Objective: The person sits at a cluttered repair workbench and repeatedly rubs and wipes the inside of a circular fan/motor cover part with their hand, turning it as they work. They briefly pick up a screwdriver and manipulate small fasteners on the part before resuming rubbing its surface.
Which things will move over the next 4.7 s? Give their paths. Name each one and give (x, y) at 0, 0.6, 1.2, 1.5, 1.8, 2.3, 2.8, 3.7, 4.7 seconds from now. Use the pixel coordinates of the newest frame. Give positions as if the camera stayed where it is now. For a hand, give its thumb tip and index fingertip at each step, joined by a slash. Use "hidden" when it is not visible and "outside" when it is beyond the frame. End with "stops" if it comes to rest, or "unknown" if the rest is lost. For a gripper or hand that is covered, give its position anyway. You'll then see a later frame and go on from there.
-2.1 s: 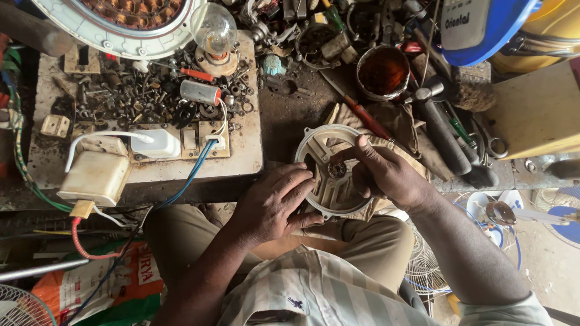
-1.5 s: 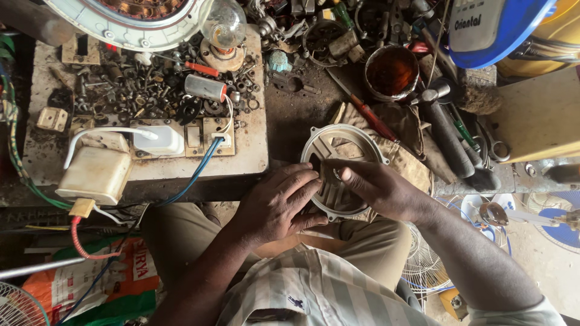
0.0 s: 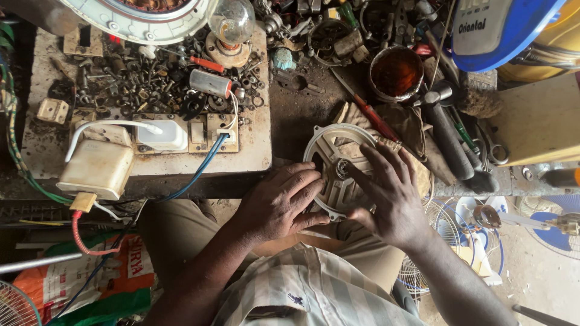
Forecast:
round grey metal motor cover: (343, 170) (343, 169) (339, 169) (337, 165) (336, 165) (340, 168) (340, 168) (340, 169) (330, 186)
left hand: (328, 221)/(318, 181) (326, 220)/(316, 180) (321, 218)/(313, 177) (319, 213)/(310, 175) (318, 213)/(310, 173) (321, 219)/(314, 177) (323, 220)/(314, 178) (322, 221)/(313, 178) (305, 240)/(291, 207)
right hand: (345, 214)/(349, 164) (346, 215)/(352, 167) (352, 223)/(348, 172) (345, 204)/(357, 165) (329, 192)/(347, 156) (333, 188)/(352, 145) (334, 212)/(339, 157) (332, 190)/(332, 152) (361, 227)/(375, 172)

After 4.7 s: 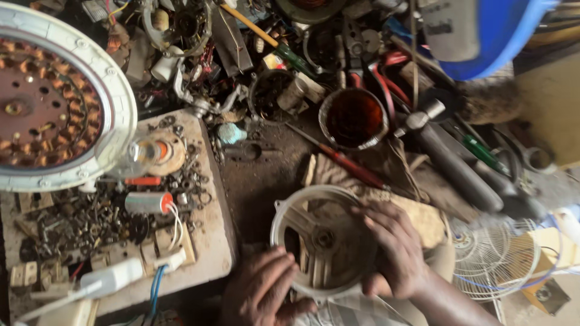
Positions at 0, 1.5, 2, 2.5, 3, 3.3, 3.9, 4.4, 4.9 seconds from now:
round grey metal motor cover: (324, 240) (295, 208) (296, 217) (307, 215) (316, 204) (321, 206) (321, 205) (323, 203) (322, 200)
left hand: (312, 303)/(291, 267) (295, 265)/(256, 214) (297, 273)/(256, 223) (310, 268)/(271, 223) (318, 263)/(284, 215) (320, 255)/(289, 213) (322, 257)/(292, 215) (315, 248)/(294, 222) (340, 254)/(318, 243)
right hand: (362, 292)/(369, 218) (313, 213)/(329, 170) (317, 225)/(330, 184) (329, 224)/(346, 181) (337, 204)/(363, 158) (345, 224)/(367, 172) (331, 240)/(322, 190) (339, 238)/(331, 193) (334, 235)/(331, 197)

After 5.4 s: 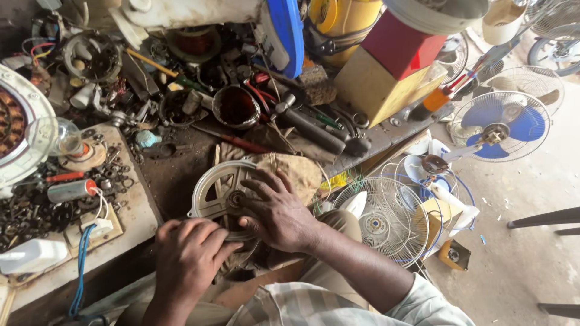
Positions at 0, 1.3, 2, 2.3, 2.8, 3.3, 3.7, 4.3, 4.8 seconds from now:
round grey metal motor cover: (234, 199) (239, 193) (243, 196) (243, 196) (245, 197) stops
left hand: (238, 245)/(224, 232) (261, 232)/(260, 221) (239, 242)/(222, 214) (239, 242)/(224, 217) (240, 245)/(224, 218) stops
right hand: (242, 224)/(235, 200) (256, 214)/(245, 192) (253, 215)/(247, 193) (254, 216)/(246, 192) (255, 222)/(243, 201) (249, 226)/(245, 192) (247, 251)/(238, 194) (264, 242)/(242, 195) (265, 232)/(247, 193)

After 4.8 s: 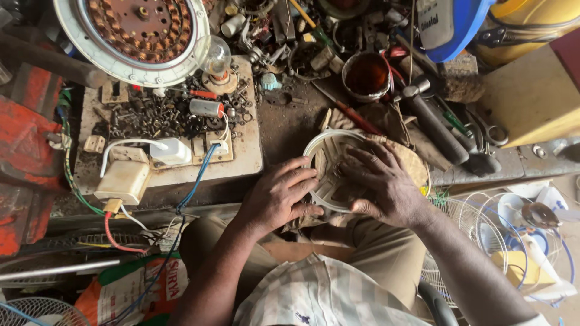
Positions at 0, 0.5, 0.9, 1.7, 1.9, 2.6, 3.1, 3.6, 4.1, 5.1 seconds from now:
right hand: (348, 208)/(343, 164) (353, 200)/(347, 163) (355, 198)/(346, 166) (350, 199)/(344, 168) (350, 202)/(344, 163) (352, 202)/(348, 163) (350, 196)/(348, 167) (345, 202)/(341, 165) (347, 204)/(349, 162) (345, 197)/(356, 160)

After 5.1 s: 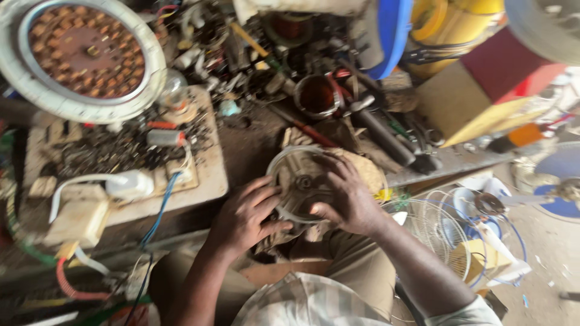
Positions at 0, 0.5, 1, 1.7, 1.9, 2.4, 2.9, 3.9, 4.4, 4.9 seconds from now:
right hand: (310, 211)/(316, 175) (305, 212)/(310, 174) (307, 213)/(311, 169) (301, 220)/(308, 180) (297, 222)/(306, 183) (303, 206)/(303, 174) (299, 216)/(306, 174) (313, 214)/(304, 172) (315, 212)/(305, 168) (321, 216)/(308, 182)

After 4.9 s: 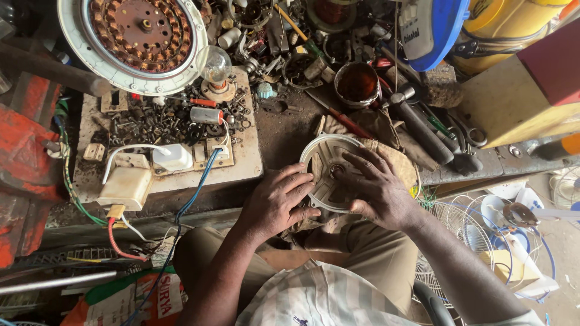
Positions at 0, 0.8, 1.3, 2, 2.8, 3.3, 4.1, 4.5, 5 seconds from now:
green-handled screwdriver: (440, 126) (440, 126) (440, 126) (440, 126) (432, 117) (478, 131) (402, 160) (379, 162) (372, 163)
right hand: (348, 208)/(337, 173) (346, 206)/(340, 170) (346, 206)/(341, 172) (412, 158)/(435, 125) (435, 123)/(446, 93) (494, 138)/(543, 113) (392, 172)/(430, 127) (375, 173)/(402, 129) (368, 171)/(385, 133)

